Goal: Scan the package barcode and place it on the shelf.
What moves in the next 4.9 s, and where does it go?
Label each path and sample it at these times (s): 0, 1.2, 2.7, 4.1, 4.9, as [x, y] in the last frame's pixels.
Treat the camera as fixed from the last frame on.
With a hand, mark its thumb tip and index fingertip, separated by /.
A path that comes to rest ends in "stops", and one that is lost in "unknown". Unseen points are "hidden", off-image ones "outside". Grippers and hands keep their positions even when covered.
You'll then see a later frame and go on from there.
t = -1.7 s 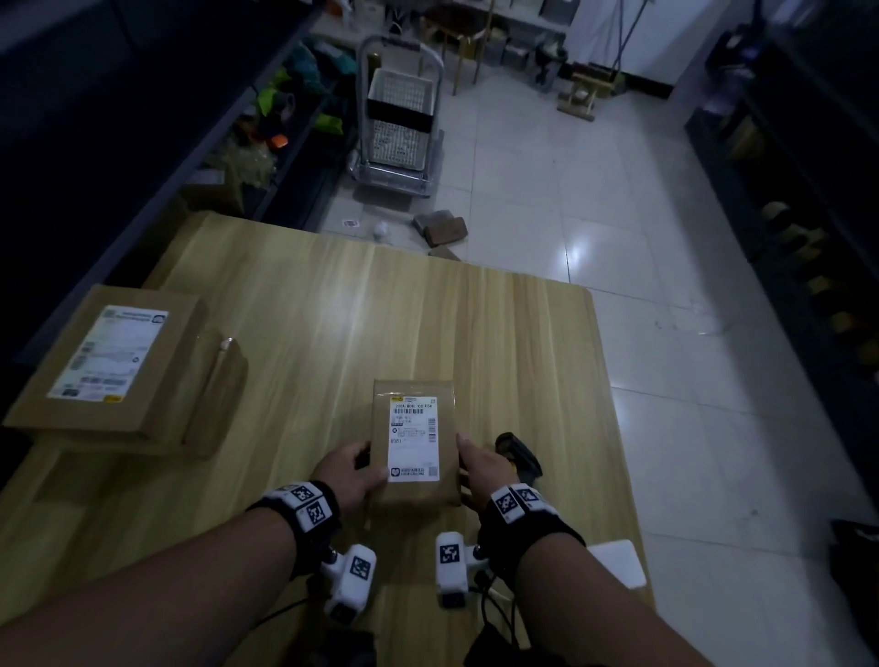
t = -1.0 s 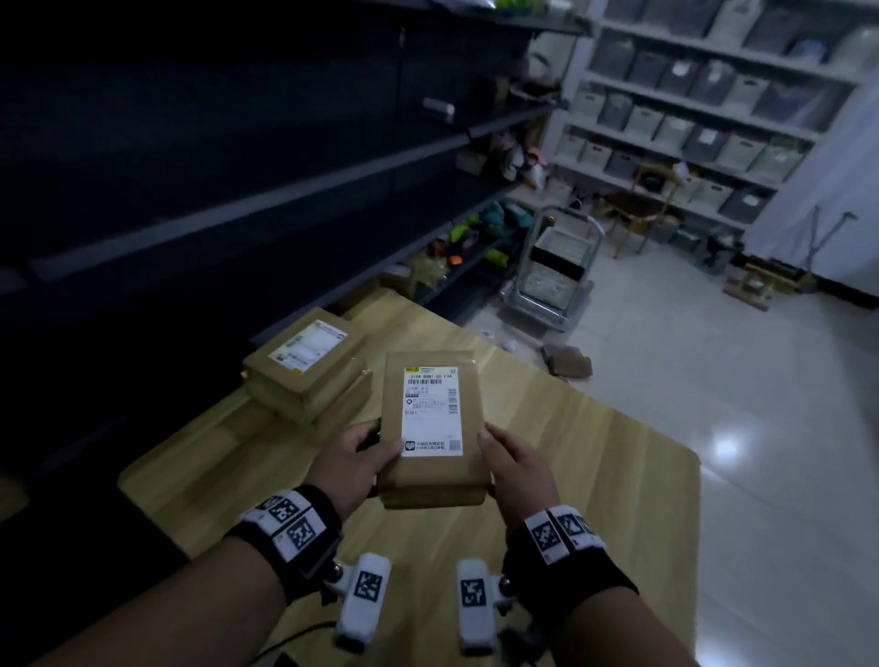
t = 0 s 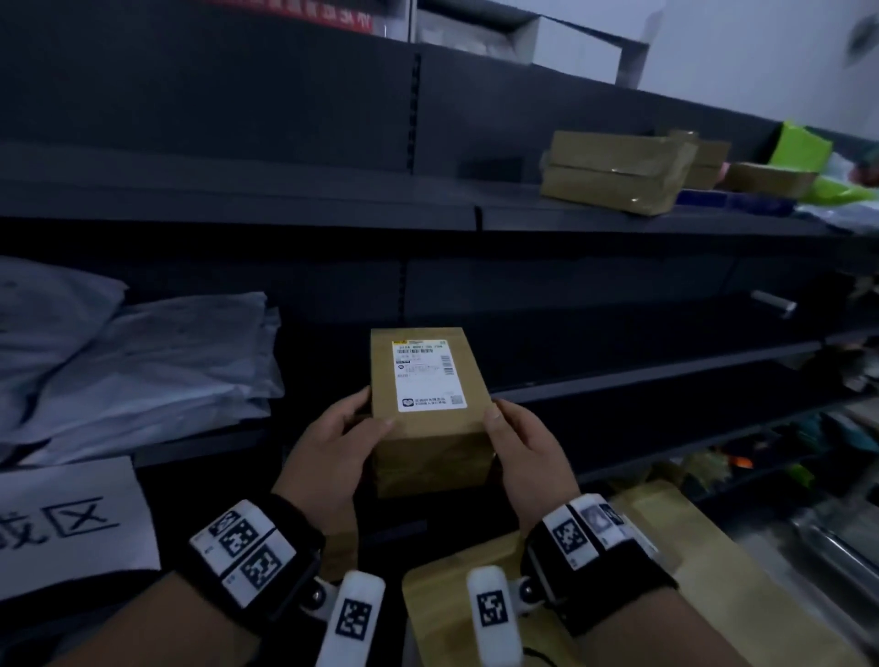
cardboard box with white label: [430, 406] [354, 319] hidden hidden hidden
flat cardboard box with white label: [610, 553] [610, 553] [610, 553] [631, 569] outside
left hand: [391, 421]/[399, 392] [339, 329]/[330, 316] [793, 661]/[779, 656] [615, 550]/[610, 551] outside
right hand: [488, 405]/[482, 400] [426, 324]/[413, 339] outside [665, 601]/[653, 609] outside

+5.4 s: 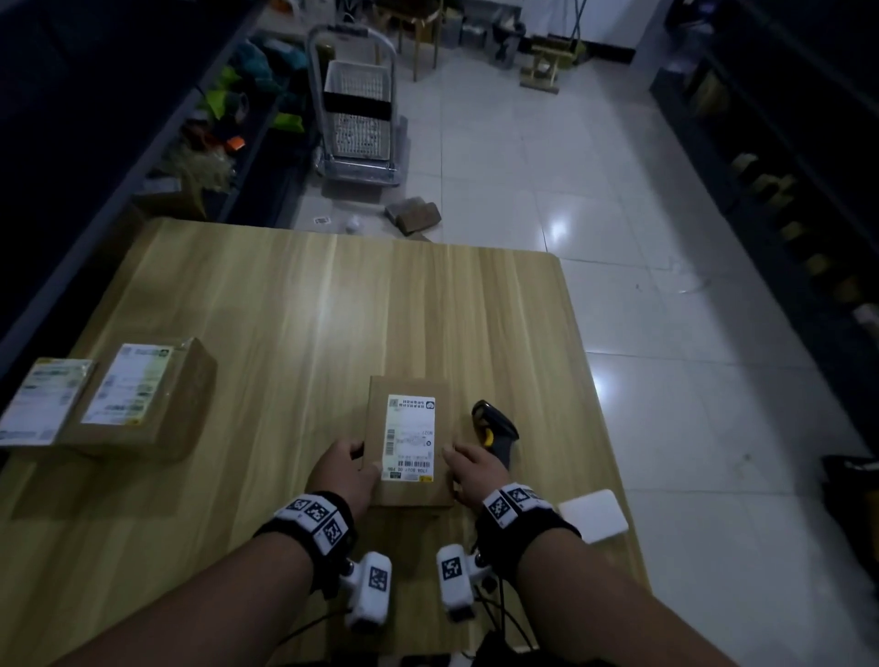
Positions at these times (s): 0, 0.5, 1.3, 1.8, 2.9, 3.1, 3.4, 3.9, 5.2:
black handheld barcode scanner: [494, 428] [494, 439] [508, 427] [473, 417] [441, 437] [443, 437] [457, 436] [466, 433] [475, 439]
left hand: [380, 464]/[365, 446] [397, 466]/[375, 443] [394, 464]/[375, 444] [396, 463]/[380, 446] [400, 485]/[357, 441] [400, 486]/[357, 440] [399, 486]/[356, 441] [397, 487]/[361, 442] [392, 491]/[370, 441]
right hand: [438, 444]/[438, 453] [505, 459]/[511, 469] [487, 451]/[493, 451] [465, 443]/[473, 444] [451, 461]/[459, 460] [453, 462]/[459, 460] [467, 459]/[470, 454] [479, 455]/[480, 447] [484, 463]/[478, 444]

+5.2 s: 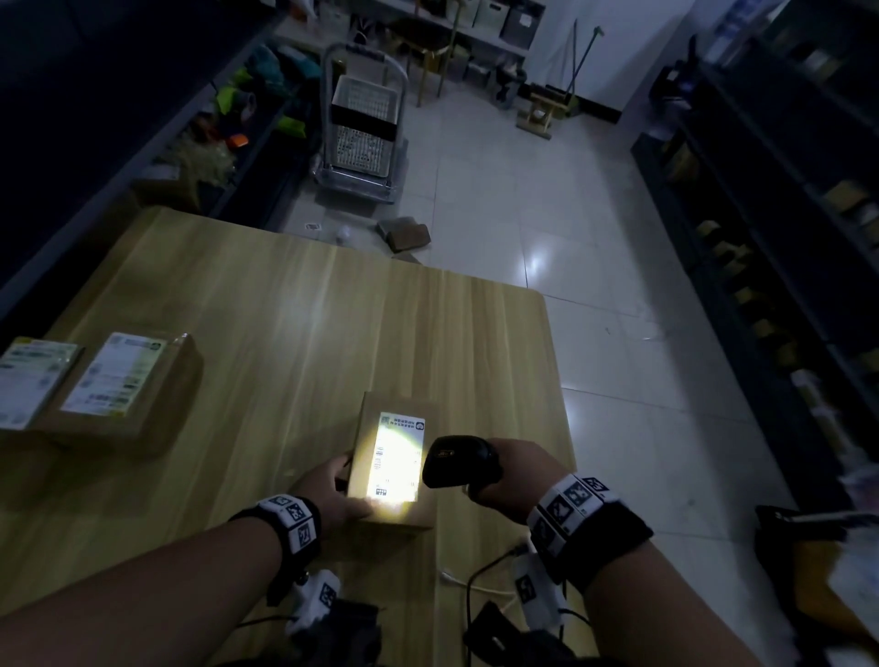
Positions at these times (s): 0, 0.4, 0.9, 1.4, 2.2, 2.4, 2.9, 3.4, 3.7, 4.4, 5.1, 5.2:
flat cardboard box with white label: [396, 459] [396, 461] [396, 462] [394, 462] [396, 461] [397, 462] [396, 461] [397, 463] [396, 462] [397, 463] [365, 444] [364, 443]
black handheld barcode scanner: [461, 463] [456, 454] [464, 458] [466, 461] [480, 446] [493, 442] [483, 436] [488, 442] [485, 447] [495, 449] [464, 434] [453, 431]
left hand: [375, 507]/[354, 456] [380, 508]/[348, 457] [380, 507]/[343, 456] [379, 508]/[349, 462] [374, 504]/[359, 459] [378, 503]/[359, 455] [378, 511]/[351, 458] [380, 510]/[355, 463] [379, 508]/[363, 468] [378, 505]/[362, 456] [356, 478]/[324, 439] [361, 491]/[330, 442]
right hand: [471, 488]/[466, 469] [474, 474]/[472, 465] [481, 480]/[478, 470] [486, 481]/[481, 473] [485, 470]/[489, 462] [496, 464]/[496, 448] [498, 458]/[503, 449] [507, 464]/[510, 455] [488, 474]/[491, 444] [512, 471]/[514, 458] [471, 457]/[480, 452] [464, 459]/[472, 453]

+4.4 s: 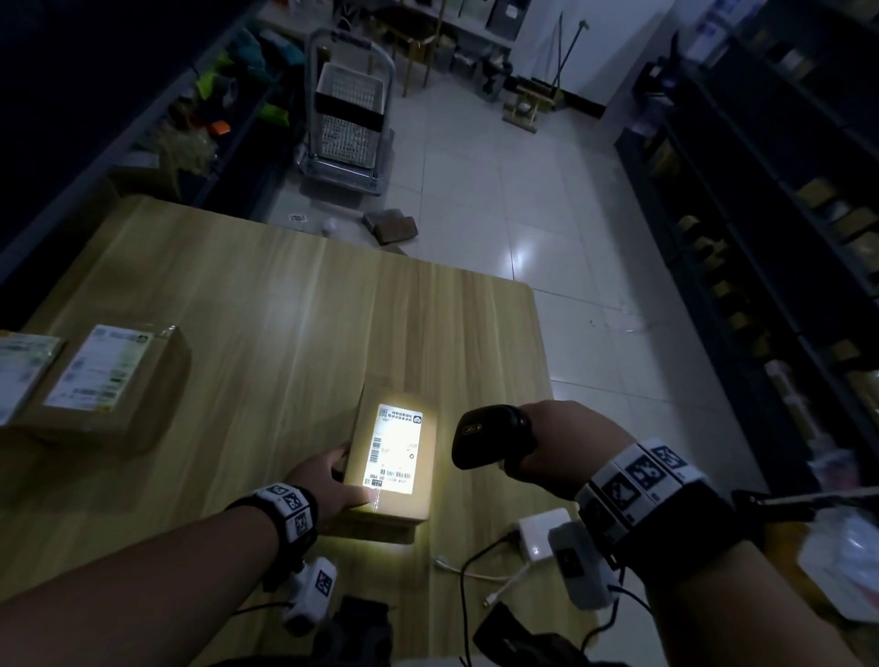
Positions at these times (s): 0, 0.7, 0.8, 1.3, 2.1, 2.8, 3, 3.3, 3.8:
flat cardboard box with white label: [393, 454] [360, 435] [360, 435] [367, 448] [368, 467] [369, 465] [370, 464] [372, 468] [359, 452]
black handheld barcode scanner: [492, 437] [462, 423] [451, 420] [435, 435] [432, 446] [448, 440] [449, 440] [453, 434] [484, 426]
left hand: [375, 495]/[357, 447] [352, 469]/[318, 431] [358, 481]/[324, 434] [318, 451]/[310, 400] [318, 445]/[323, 413] [325, 444]/[325, 413] [327, 444]/[321, 398] [323, 450]/[328, 411] [311, 454]/[289, 428]
right hand: [509, 458]/[511, 445] [469, 445]/[478, 440] [462, 447]/[470, 441] [447, 462]/[449, 451] [447, 469]/[451, 465] [461, 462]/[469, 460] [465, 463]/[471, 462] [469, 455]/[474, 457] [471, 442]/[481, 439]

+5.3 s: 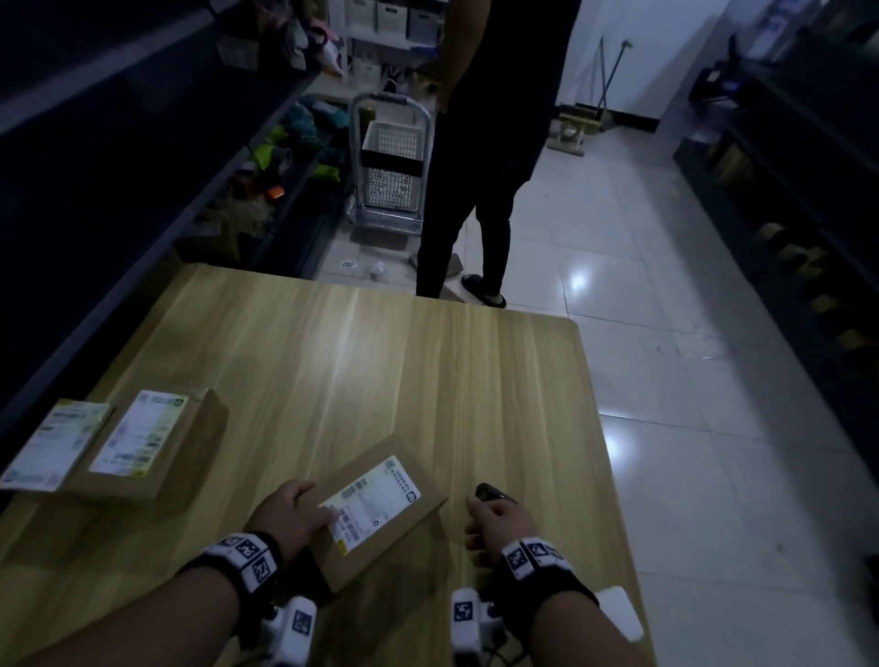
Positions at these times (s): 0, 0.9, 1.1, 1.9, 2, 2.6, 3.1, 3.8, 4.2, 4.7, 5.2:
flat cardboard box with white label: [368, 510] [336, 446] [244, 441] outside outside outside outside outside hidden hidden hidden
small taped cardboard box: [151, 443] [151, 443] [151, 443] [151, 443] [151, 443] [151, 443] [151, 443] [151, 443] [151, 441] [180, 448] [319, 450]
black handheld barcode scanner: [492, 496] hidden hidden hidden hidden hidden hidden [499, 517] stops
left hand: [334, 513]/[314, 489] [296, 515]/[278, 500] [170, 555]/[132, 543] unknown
right hand: [467, 501]/[467, 526] [365, 466]/[364, 458] [252, 487]/[250, 462] outside outside outside outside [196, 408]/[199, 426] [179, 439]/[186, 453] [193, 439]/[191, 468] [349, 452]/[334, 473]

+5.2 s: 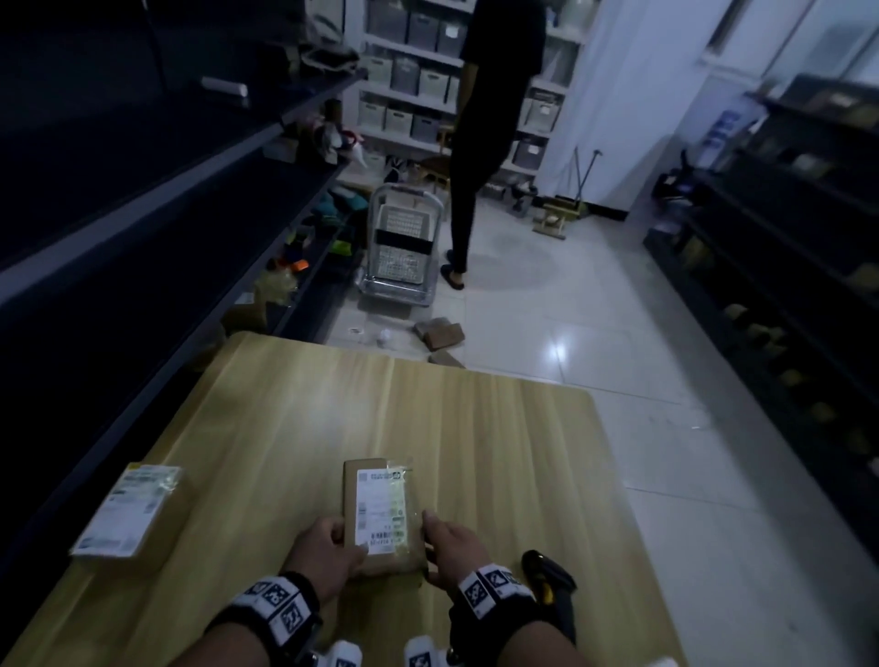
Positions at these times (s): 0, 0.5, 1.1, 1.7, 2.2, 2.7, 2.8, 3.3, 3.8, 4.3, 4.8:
small taped cardboard box: [383, 516] [471, 555] [478, 565] [481, 571] [488, 592] stops
black handheld barcode scanner: [551, 583] [551, 583] [551, 584] [555, 578] [570, 552] [541, 575] [543, 575] [552, 577] [569, 572] [576, 572] [575, 567]
left hand: [361, 547]/[353, 529] [451, 595]/[437, 565] [462, 605]/[438, 550] [457, 607]/[443, 547] [497, 639]/[451, 590] [496, 634]/[438, 585] [493, 632]/[438, 584] [491, 634]/[434, 582] [488, 633]/[433, 581] [483, 631]/[433, 580] [480, 634]/[433, 580]
right hand: [421, 516]/[407, 538] [511, 551]/[503, 573] [561, 597]/[563, 612] [552, 614]/[555, 617] [579, 589]/[576, 583] [566, 604]/[571, 598] [565, 603]/[574, 600] [580, 606]/[580, 600] [602, 600]/[591, 590] [608, 598]/[602, 591] [605, 592]/[601, 584]

